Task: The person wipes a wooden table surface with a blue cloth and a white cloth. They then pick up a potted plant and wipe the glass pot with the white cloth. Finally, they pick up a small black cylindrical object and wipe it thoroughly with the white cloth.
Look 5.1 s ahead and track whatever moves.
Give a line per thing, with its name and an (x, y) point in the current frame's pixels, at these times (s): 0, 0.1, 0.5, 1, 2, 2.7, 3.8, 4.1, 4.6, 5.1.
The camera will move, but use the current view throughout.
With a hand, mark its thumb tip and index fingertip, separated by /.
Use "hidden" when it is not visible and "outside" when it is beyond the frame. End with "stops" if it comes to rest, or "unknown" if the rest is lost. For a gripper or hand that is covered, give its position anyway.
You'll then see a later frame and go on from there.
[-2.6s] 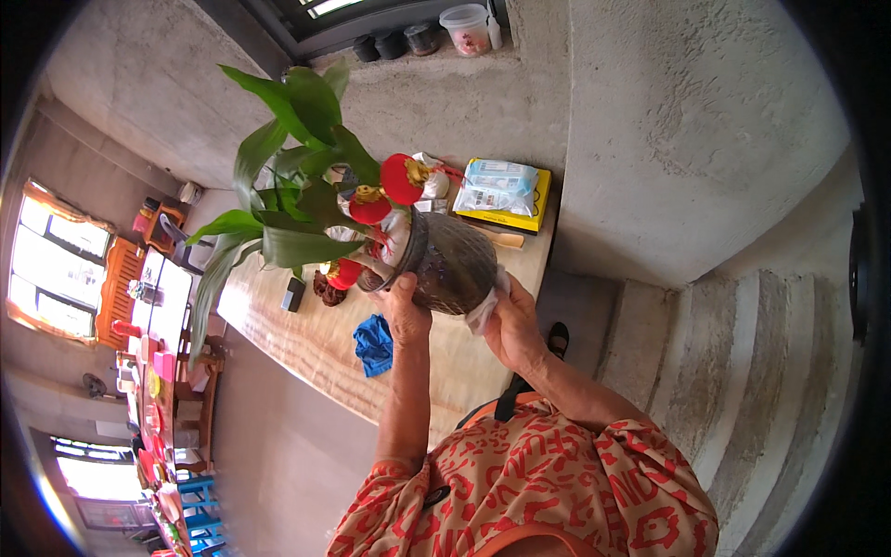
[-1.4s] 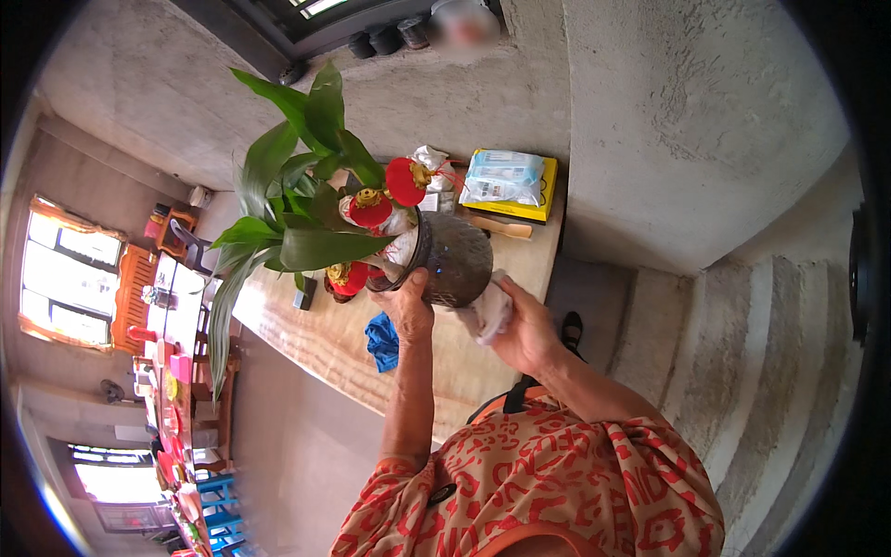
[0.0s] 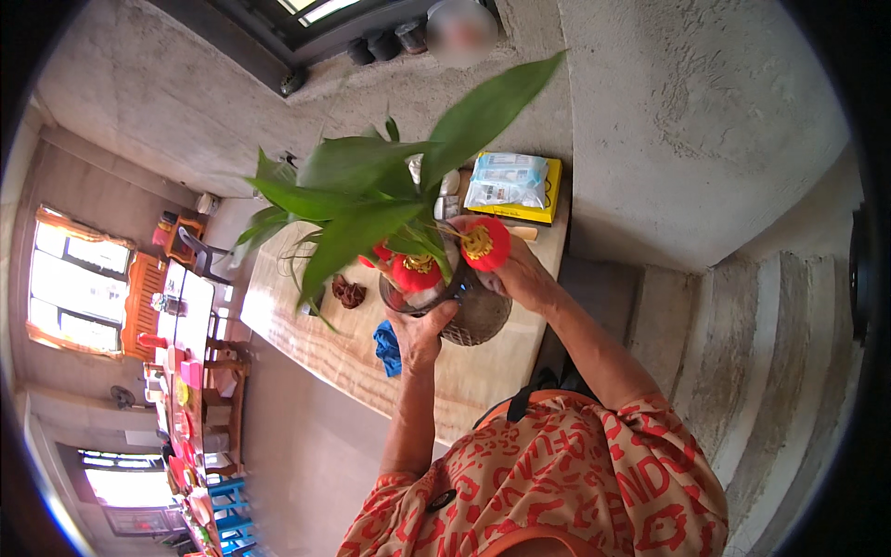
potted plant in glass pot: (448, 295) (453, 295) (453, 293) (436, 270) (433, 258) (446, 284) (434, 271) (451, 284) (462, 309) (434, 257)
white cloth: (459, 226) (471, 229) (472, 226) (473, 297) (479, 316) (466, 230) (497, 270) hidden hidden hidden
left hand: (448, 305)/(419, 263) (457, 313)/(422, 258) (457, 304)/(421, 257) (431, 278)/(406, 252) (413, 266)/(384, 248) (441, 301)/(409, 259) (452, 272)/(405, 242) (471, 302)/(425, 248) (478, 335)/(428, 260) (452, 265)/(403, 226)
right hand: (471, 258)/(458, 236) (465, 258)/(452, 224) (466, 257)/(457, 224) (477, 305)/(475, 275) (500, 290)/(482, 279) (453, 224)/(438, 218) (501, 274)/(498, 254) (502, 233)/(480, 224) (500, 242)/(473, 232) (463, 210)/(444, 213)

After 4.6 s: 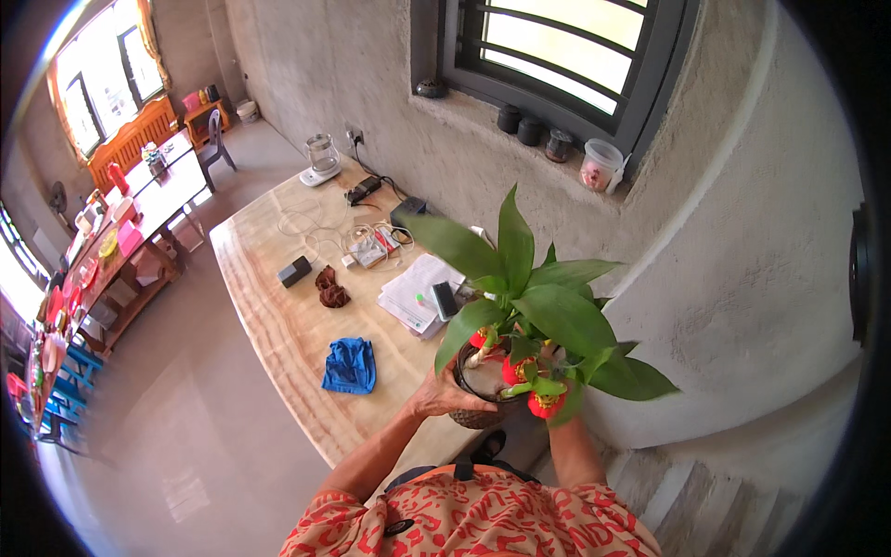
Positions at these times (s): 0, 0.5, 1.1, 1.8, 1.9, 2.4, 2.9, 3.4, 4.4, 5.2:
potted plant in glass pot: (484, 383) (477, 328) (477, 205) (469, 101) stops
white cloth: hidden hidden (520, 279) (585, 254) (584, 255) (581, 255) (580, 253) (580, 252) (531, 203) (491, 279)
small black cylindrical jar: (510, 118) (510, 118) (510, 118) (510, 118) (510, 118) (510, 118) (510, 118) (508, 119) (511, 209) (463, 286)
left hand: (494, 411)/(485, 330) (495, 345)/(469, 287) (493, 201)/(458, 188) (488, 95)/(451, 86) (491, 95)/(453, 85) (488, 99)/(448, 91) (501, 119)/(478, 102) (516, 123)/(499, 113) (535, 225)/(505, 200) (494, 307)/(457, 258)
right hand: (544, 351)/(525, 331) (518, 307)/(498, 297) (529, 263)/(514, 263) (594, 251)/(594, 245) (593, 251)/(593, 246) (591, 254)/(592, 249) (590, 253)/(592, 247) (589, 252)/(590, 245) (534, 209)/(533, 191) (504, 303)/(493, 265)

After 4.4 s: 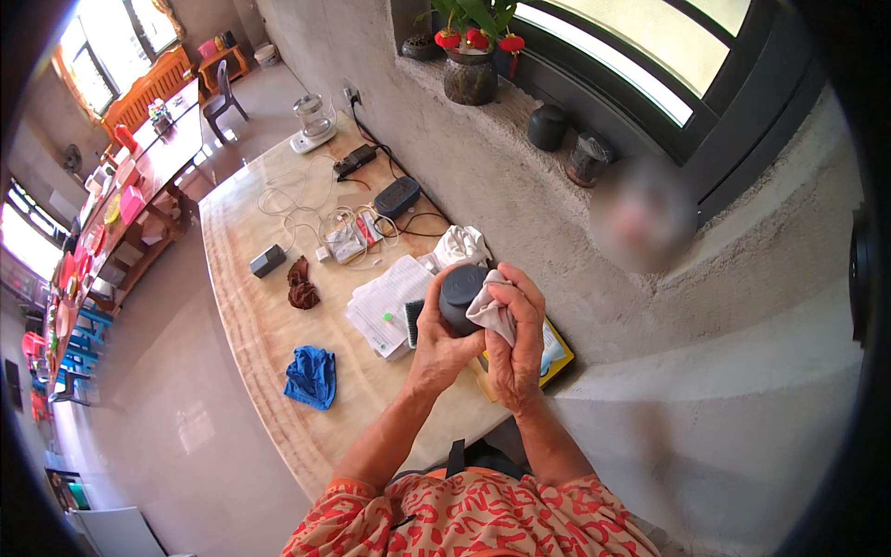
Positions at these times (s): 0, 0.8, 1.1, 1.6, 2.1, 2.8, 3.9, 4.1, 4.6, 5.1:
white cloth: (491, 306) (362, 465) (334, 486) (315, 455) (393, 442) (389, 448) (432, 452) (427, 443) (385, 463) (357, 466)
small black cylindrical jar: (464, 297) (339, 446) (323, 465) (325, 452) (311, 448) (329, 477) (324, 469) (331, 472) (349, 468) (346, 477)
left hand: (499, 328)/(466, 266) (385, 467)/(340, 402) (368, 481)/(319, 429) (365, 468)/(323, 417) (343, 473)/(320, 412) (343, 505)/(346, 441) (337, 492)/(336, 435) (346, 498)/(346, 439) (378, 500)/(371, 434) (388, 495)/(359, 434)
right hand: (495, 314)/(498, 287) (377, 494)/(367, 450) (349, 498)/(329, 479) (326, 465)/(306, 455) (406, 429)/(403, 409) (416, 425)/(394, 420) (471, 414)/(459, 415) (460, 410)/(460, 407) (410, 459)/(398, 434) (365, 477)/(356, 452)

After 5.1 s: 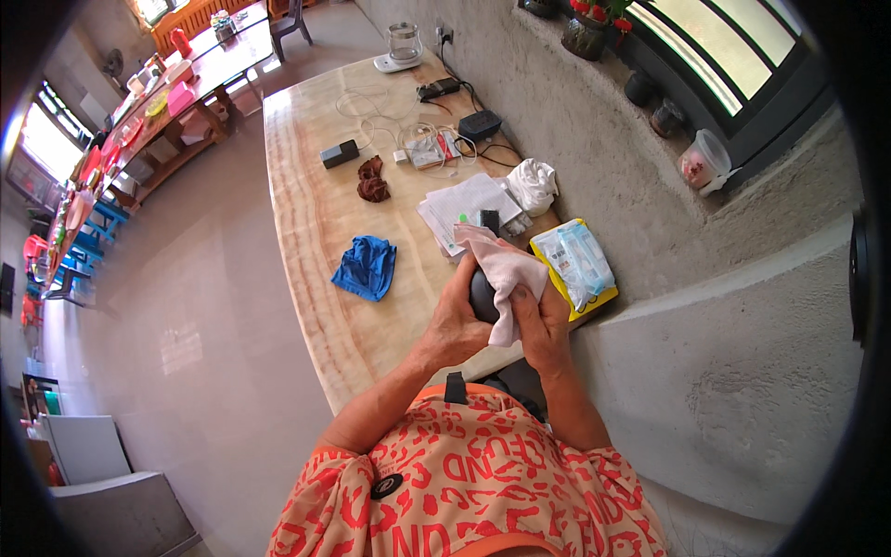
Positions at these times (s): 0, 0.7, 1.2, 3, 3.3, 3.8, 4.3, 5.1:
white cloth: (507, 274) (569, 264) (527, 267) (512, 267) (477, 299) (485, 267) (516, 293) (518, 300)
small black cylindrical jar: (483, 294) (496, 304) (492, 287) (491, 299) (488, 301) (483, 304) (478, 282) (453, 265)
left hand: (524, 318)/(501, 253) (514, 344)/(510, 271) (520, 328)/(506, 257) (514, 331)/(488, 267) (512, 341)/(502, 289) (503, 334)/(482, 275) (490, 300)/(489, 265) (447, 272)/(456, 249)
right hand: (514, 286)/(507, 260) (610, 248)/(588, 226) (536, 295)/(538, 252) (513, 269)/(512, 251) (494, 318)/(489, 293) (480, 259)/(478, 253) (516, 308)/(524, 276) (523, 288)/(535, 274)

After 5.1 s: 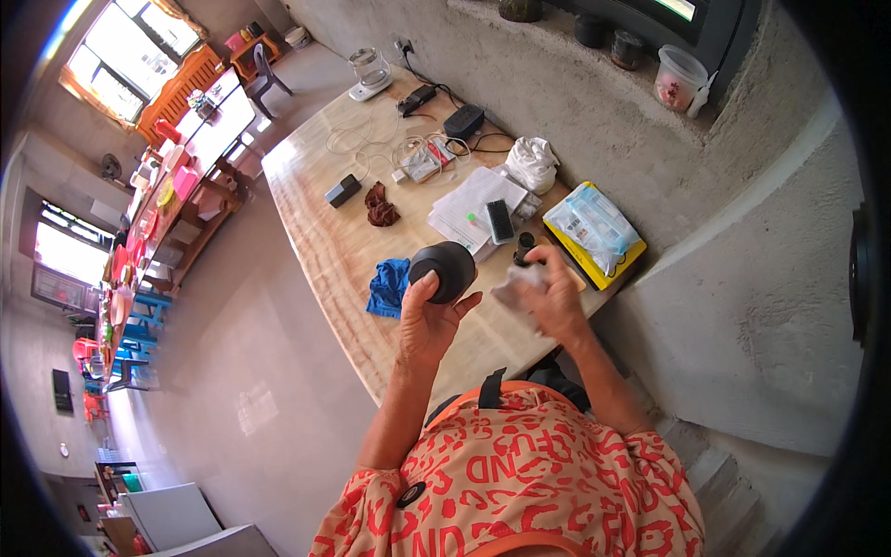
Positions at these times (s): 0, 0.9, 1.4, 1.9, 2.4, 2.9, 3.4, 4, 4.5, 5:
white cloth: (519, 287) (501, 281) (474, 290) (495, 277) (480, 277) (500, 275) (479, 263) (472, 294) (454, 253) (479, 304)
small black cylindrical jar: (443, 272) (479, 298) (485, 315) (476, 301) (491, 313) (462, 286) (475, 305) (454, 280) (474, 291) (454, 280)
left hand: (434, 280)/(445, 256) (514, 323)/(480, 264) (513, 324)/(489, 276) (485, 312)/(472, 266) (497, 329)/(489, 274) (460, 294)/(457, 249) (467, 294)/(477, 263) (423, 267)/(467, 255) (442, 275)/(467, 258) (417, 267)/(457, 258)
right hand: (521, 275)/(531, 257) (499, 288)/(492, 265) (465, 300)/(457, 280) (491, 285)/(488, 264) (476, 274)/(468, 262) (496, 285)/(500, 256) (484, 261)/(471, 244) (465, 312)/(473, 286) (460, 247)/(452, 241) (476, 320)/(493, 282)

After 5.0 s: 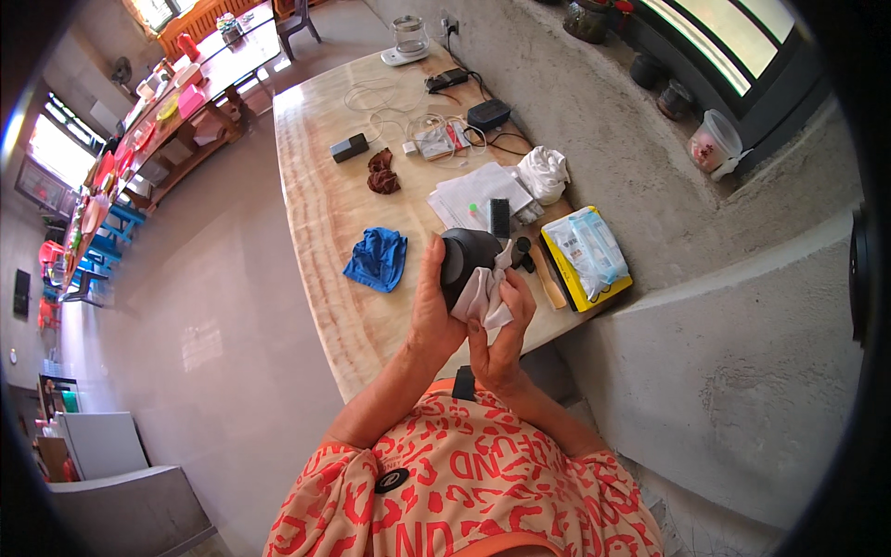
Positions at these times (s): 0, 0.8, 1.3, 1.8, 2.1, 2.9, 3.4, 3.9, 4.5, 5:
white cloth: (486, 295) (485, 267) (490, 247) (464, 267) (488, 273) (471, 281) (509, 242) (483, 273) (512, 255) (515, 265)
small black cylindrical jar: (466, 265) (460, 268) (469, 277) (447, 248) (463, 259) (460, 247) (469, 255) (448, 239) (458, 255) (464, 267)
left hand: (434, 241)/(475, 243) (434, 239)/(471, 239) (445, 247)/(478, 241) (415, 234)/(457, 236) (441, 244)/(472, 248) (429, 240)/(473, 242) (468, 261)/(463, 228) (408, 233)/(452, 219) (494, 293)/(470, 228) (501, 308)/(474, 234)
right hand: (478, 310)/(506, 276) (483, 280)/(492, 249) (488, 244)/(489, 228) (462, 282)/(476, 251) (471, 285)/(491, 254) (467, 296)/(476, 265) (510, 238)/(502, 222) (479, 274)/(497, 247) (493, 256)/(504, 231) (491, 264)/(498, 235)

